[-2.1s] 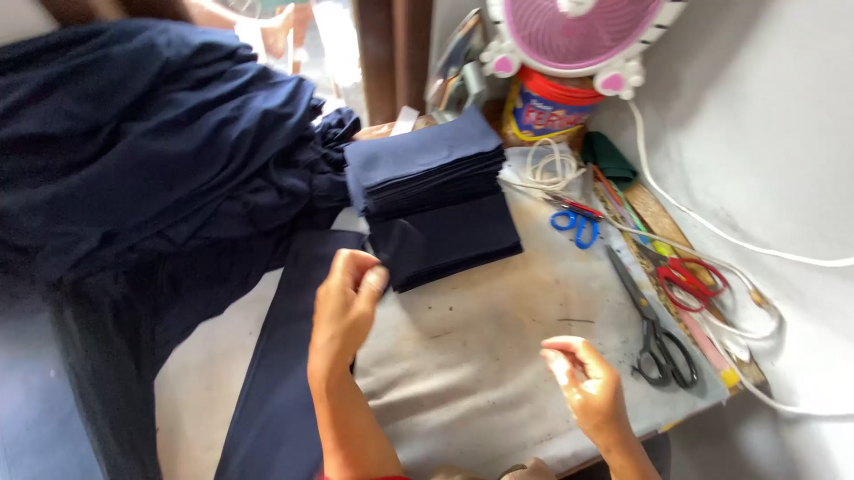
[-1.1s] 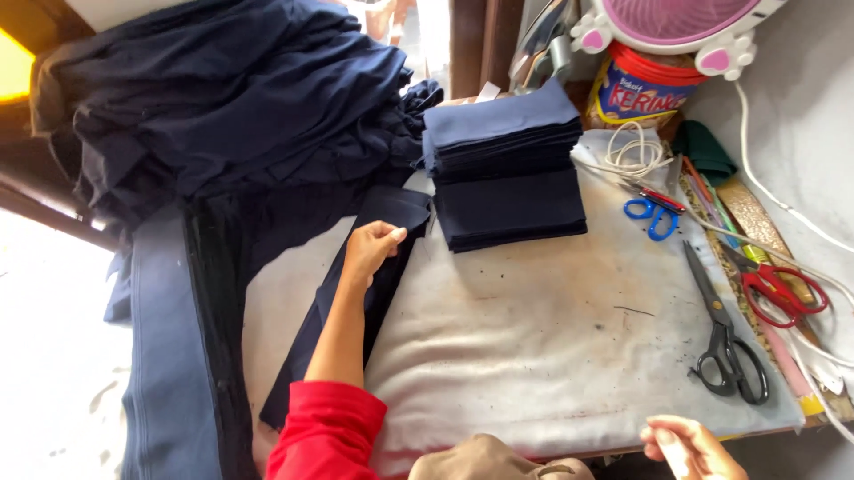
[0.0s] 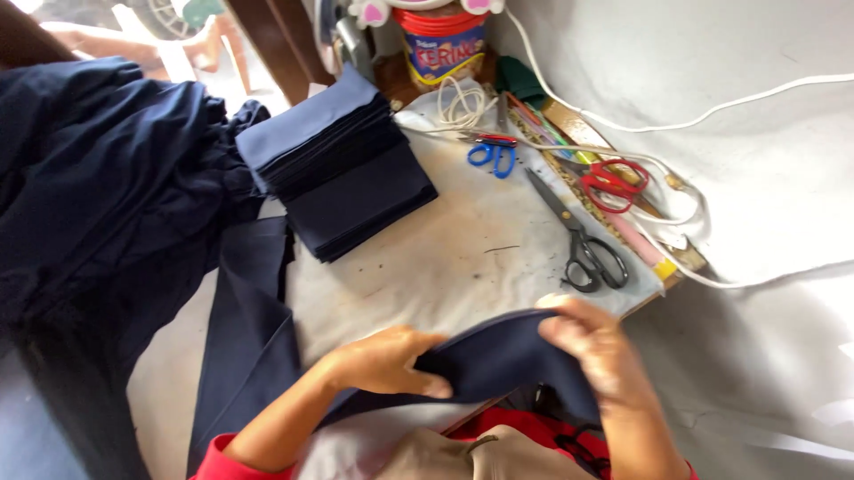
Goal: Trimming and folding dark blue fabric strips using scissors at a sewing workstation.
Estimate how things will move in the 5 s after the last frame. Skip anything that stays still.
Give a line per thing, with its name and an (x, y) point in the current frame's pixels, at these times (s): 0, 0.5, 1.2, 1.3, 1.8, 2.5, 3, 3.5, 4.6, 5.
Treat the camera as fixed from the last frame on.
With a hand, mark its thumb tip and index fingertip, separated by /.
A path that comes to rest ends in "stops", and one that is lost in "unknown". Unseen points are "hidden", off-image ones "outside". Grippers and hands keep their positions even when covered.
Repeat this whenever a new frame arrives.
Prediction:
dark blue fabric strip: (487, 360) (482, 203) (478, 194) (479, 191) (458, 180) (451, 178) (456, 182) (457, 182) (465, 190) (465, 192)
large black tailor scissors: (578, 237) (578, 237) (578, 237) (577, 233) (534, 282) (501, 337) (508, 334) (507, 336) (514, 333) (515, 331)
left hand: (444, 392)/(441, 364) (447, 81)/(456, 83) (483, 272)/(481, 243) (484, 274)/(490, 252) (464, 258)/(471, 239) (453, 257)/(457, 225) (461, 264)/(466, 232) (461, 264)/(466, 232) (476, 279)/(476, 231) (476, 280)/(478, 233)
right hand: (545, 328)/(541, 320) (548, 275)/(537, 266) (546, 276)/(550, 275) (573, 273)/(591, 259) (546, 315)/(533, 314) (494, 382)/(497, 390) (497, 372)/(499, 383) (497, 375)/(499, 387) (505, 367)/(502, 383) (504, 358)/(510, 386)

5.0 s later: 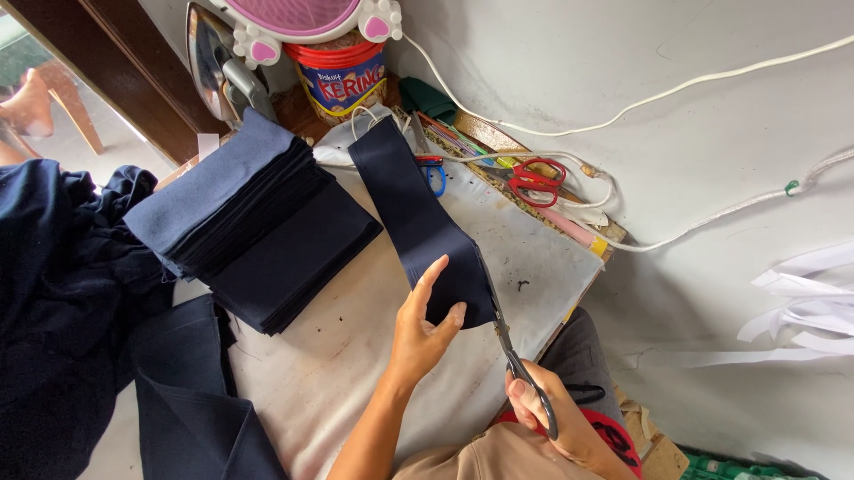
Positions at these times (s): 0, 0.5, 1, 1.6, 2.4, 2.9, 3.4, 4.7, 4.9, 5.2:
dark blue fabric strip: (423, 223) (419, 221) (432, 242) (432, 242) (438, 253) (439, 254) (437, 249) (443, 265) (456, 274) (455, 274)
right hand: (508, 378)/(517, 402) (498, 383)/(527, 407) (513, 382)/(505, 400) (501, 377)/(521, 403) (511, 374)/(505, 398) (498, 375)/(520, 401) (507, 374)/(506, 400) (498, 379)/(509, 400) (511, 372)/(500, 393) (507, 371)/(516, 398)

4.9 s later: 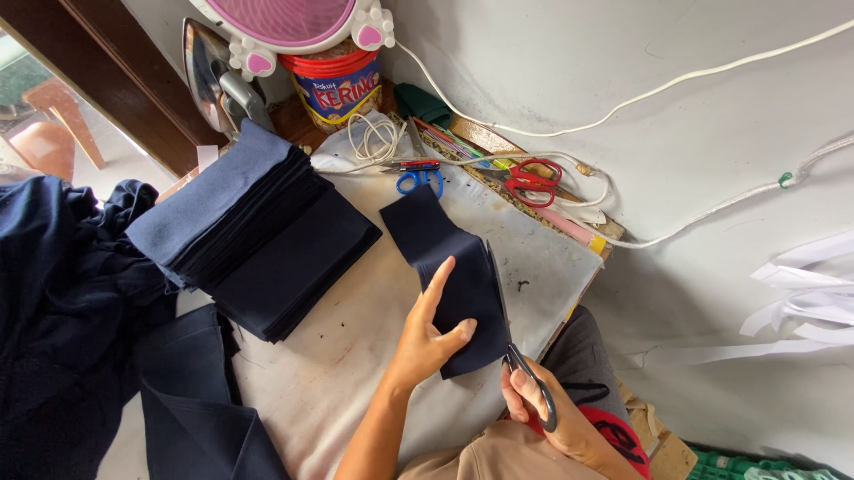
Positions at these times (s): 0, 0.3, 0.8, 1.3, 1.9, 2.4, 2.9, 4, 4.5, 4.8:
dark blue fabric strip: (454, 276) (453, 276) (454, 280) (460, 289) (461, 292) (462, 303) (464, 305) (452, 303) (464, 307) (465, 307)
left hand: (466, 322)/(452, 261) (464, 323)/(450, 261) (459, 305)/(447, 265) (465, 327)/(452, 262) (460, 307)/(448, 264) (463, 317)/(444, 258) (463, 326)/(454, 262) (450, 313)/(433, 255) (461, 327)/(444, 256) (461, 326)/(444, 256)
right hand: (512, 371)/(502, 393) (507, 370)/(518, 397) (498, 376)/(517, 402) (511, 371)/(512, 400) (499, 377)/(525, 401) (509, 374)/(503, 394) (516, 369)/(499, 390) (503, 379)/(510, 402) (508, 371)/(514, 400) (502, 373)/(519, 399)

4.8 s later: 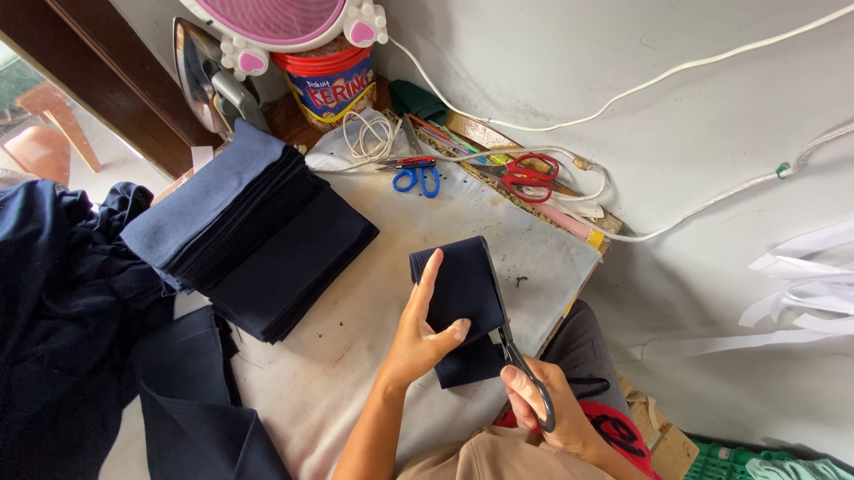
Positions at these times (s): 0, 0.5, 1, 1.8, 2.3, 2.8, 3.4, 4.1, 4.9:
large black tailor scissors: (507, 340) (503, 345) (509, 343) (499, 347) (506, 342) (502, 342) (512, 342) (519, 339) (530, 328)
left hand: (459, 324)/(441, 253) (451, 309)/(436, 256) (461, 328)/(447, 257) (448, 307)/(434, 256) (458, 319)/(441, 255) (452, 303)/(434, 257) (465, 325)/(449, 256) (468, 330)/(453, 260) (472, 335)/(461, 265)
right hand: (501, 369)/(519, 395) (505, 375)/(507, 397) (511, 371)/(515, 399) (502, 383)/(512, 400) (506, 377)/(512, 395) (496, 378)/(519, 402) (514, 373)/(510, 389) (514, 369)/(508, 387) (518, 354)/(505, 378)

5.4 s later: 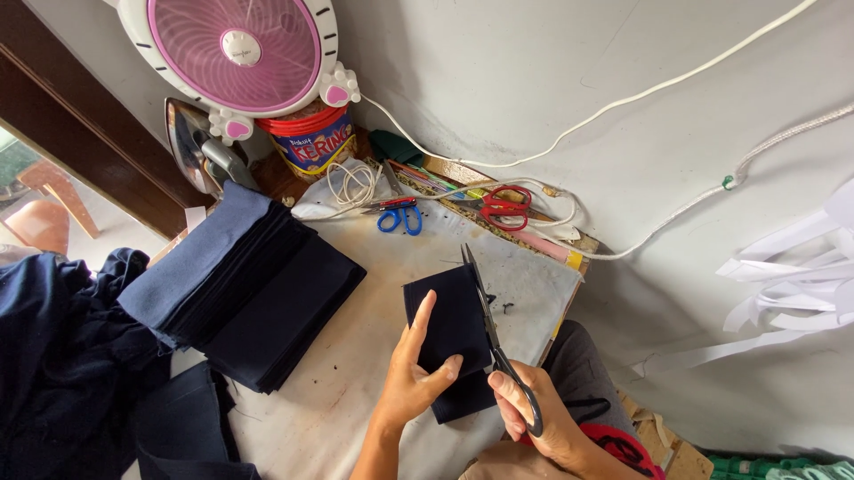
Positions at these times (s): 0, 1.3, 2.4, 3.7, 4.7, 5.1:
dark blue fabric strip: (454, 336) (399, 326) (426, 342) (430, 337) (433, 358) (414, 359)
large black tailor scissors: (494, 347) (494, 247) stops
left hand: (452, 361)/(433, 295) (374, 322)/(338, 286) (416, 322)/(409, 295) (414, 341)/(413, 309) (431, 358)/(436, 342) (376, 333)/(378, 324)
right hand: (487, 375)/(510, 400) (490, 394)/(488, 387) (439, 325)/(436, 324) (431, 311)/(440, 308) (453, 342)/(459, 340) (451, 382)/(442, 372)

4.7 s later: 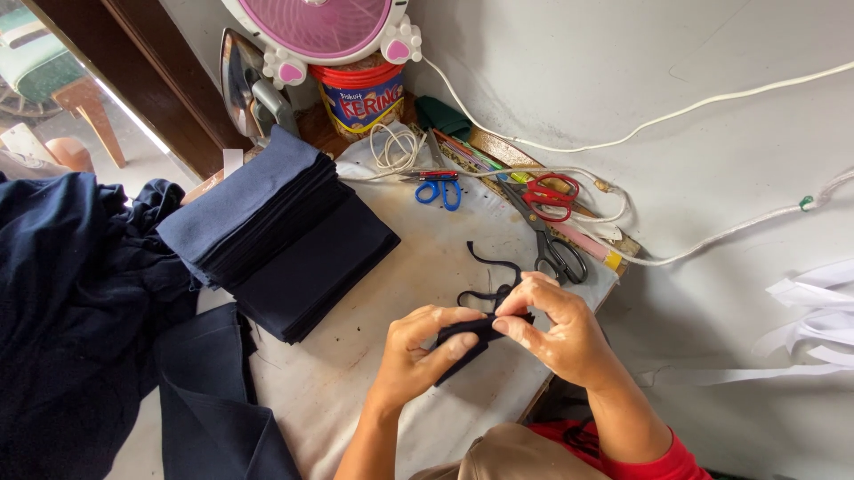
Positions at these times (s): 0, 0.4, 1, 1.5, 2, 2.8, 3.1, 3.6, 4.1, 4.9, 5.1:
dark blue fabric strip: (474, 336) (448, 334) (449, 310) (458, 326) (441, 326) stops
large black tailor scissors: (542, 233) (542, 233) (542, 233) (542, 233) (542, 233) (552, 256) (549, 311) (521, 344) stops
left hand: (473, 335)/(480, 320) (418, 302)/(420, 293) (382, 304)/(377, 301) (500, 336)/(493, 307) (492, 332)/(491, 317) (480, 316)/(478, 307) (481, 316)/(480, 308) (475, 317)/(477, 314) stops
right hand: (495, 323)/(502, 321) (479, 362)/(469, 351) (511, 320)/(521, 313) (508, 341)/(507, 339) (504, 330)/(504, 325) (570, 293)/(573, 288) (557, 338)/(566, 358) (519, 417)/(547, 374) (518, 414)/(551, 370) (517, 411)/(552, 386) (519, 399)/(561, 393)

